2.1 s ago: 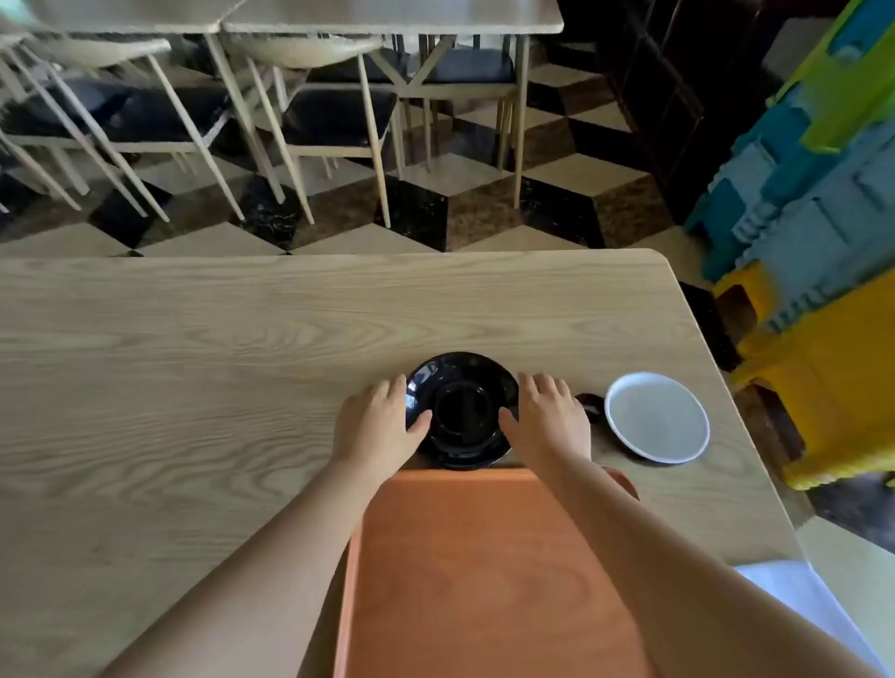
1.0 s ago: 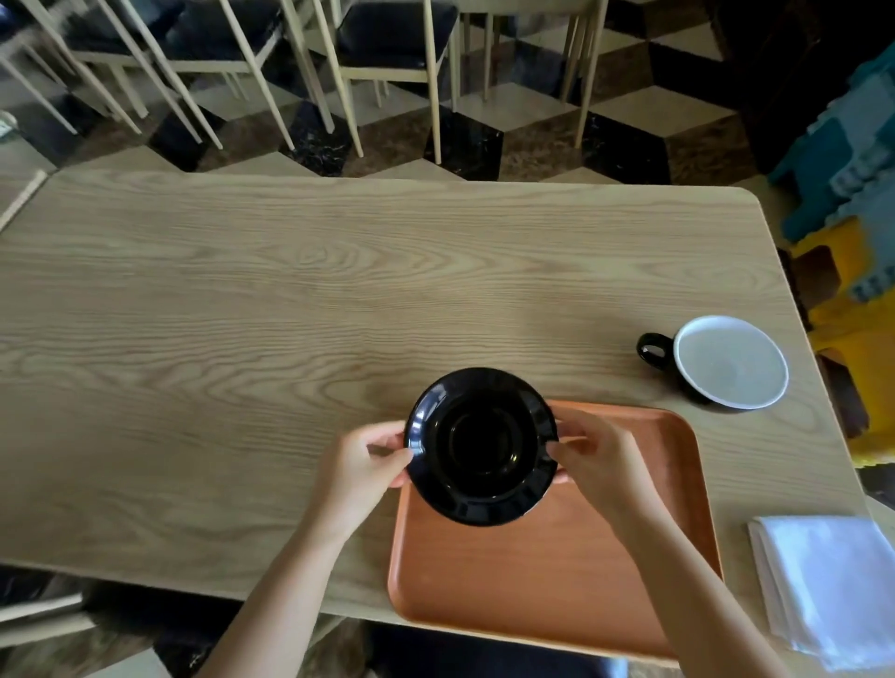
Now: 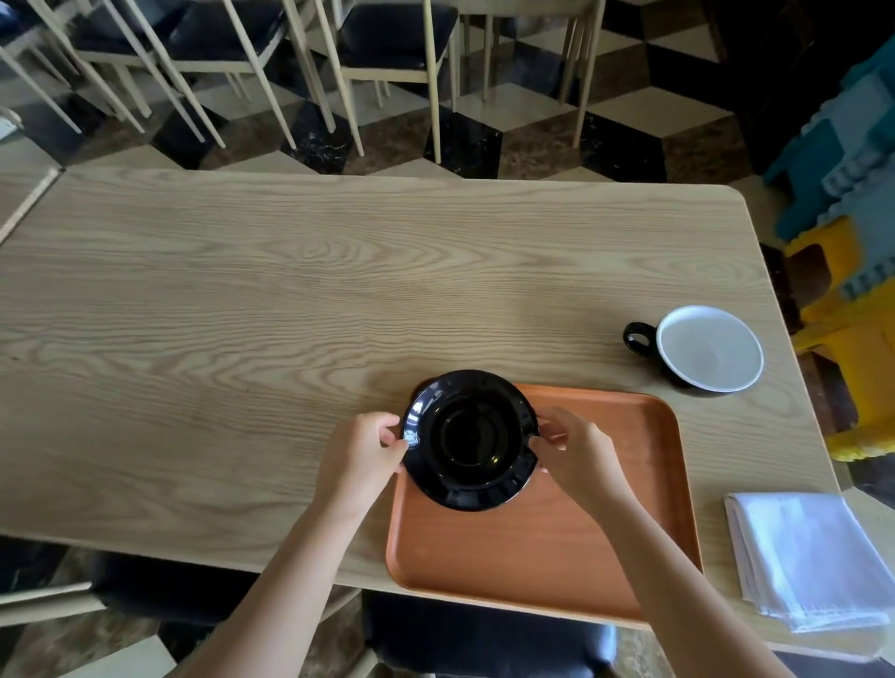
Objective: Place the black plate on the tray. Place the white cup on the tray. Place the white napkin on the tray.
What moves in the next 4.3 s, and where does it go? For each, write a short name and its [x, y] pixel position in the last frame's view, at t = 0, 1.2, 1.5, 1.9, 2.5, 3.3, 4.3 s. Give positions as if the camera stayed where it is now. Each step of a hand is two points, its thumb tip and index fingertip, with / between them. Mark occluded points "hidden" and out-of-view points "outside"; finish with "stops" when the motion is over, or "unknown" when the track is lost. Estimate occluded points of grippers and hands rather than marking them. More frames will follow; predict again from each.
white cup with black handle: [708, 350] [699, 351] [696, 347] [647, 404] [640, 417] stops
folded white napkin: [807, 559] [807, 559] [807, 559] [807, 559] [807, 559] [811, 564] [814, 577]
left hand: [400, 438]/[400, 415] [647, 389]/[649, 349] [659, 390]/[641, 353] [613, 449]/[596, 414] [605, 461]/[593, 424] [800, 603]/[789, 538] [780, 567]/[786, 571]
right hand: [534, 441]/[522, 419] [699, 413]/[728, 377] [705, 403]/[727, 348] [671, 457]/[676, 390] [662, 468]/[671, 403] [816, 584]/[833, 541] [863, 593]/[844, 575]

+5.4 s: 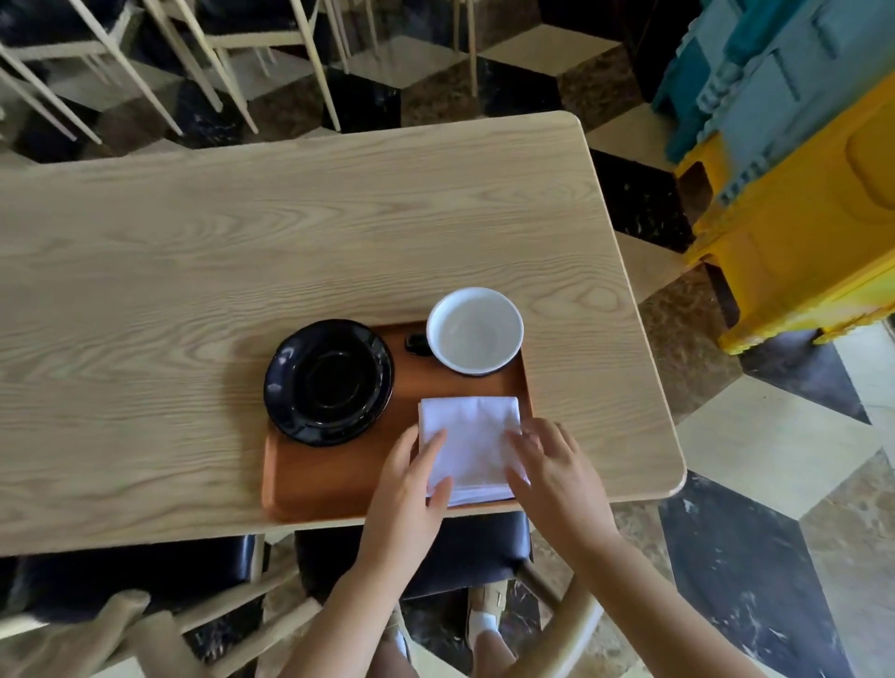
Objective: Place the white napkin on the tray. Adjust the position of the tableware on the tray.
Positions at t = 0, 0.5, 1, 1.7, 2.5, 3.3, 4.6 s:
black plate: [329, 382] [329, 382] [330, 382] [330, 409] [320, 404] stops
white cup with black handle: [474, 331] [474, 331] [474, 331] [474, 331] [474, 331] [470, 335] [452, 348]
left hand: [445, 482]/[443, 435] [439, 486]/[442, 439] [328, 470]/[330, 437] [324, 518]/[326, 468] [333, 445]/[340, 418] [431, 328]/[428, 303] [464, 483]/[461, 441]
right hand: [520, 472]/[511, 445] [502, 458]/[502, 439] [369, 455]/[373, 420] [351, 483]/[365, 453] [385, 424]/[391, 416] [512, 333]/[508, 321] [494, 460]/[495, 431]

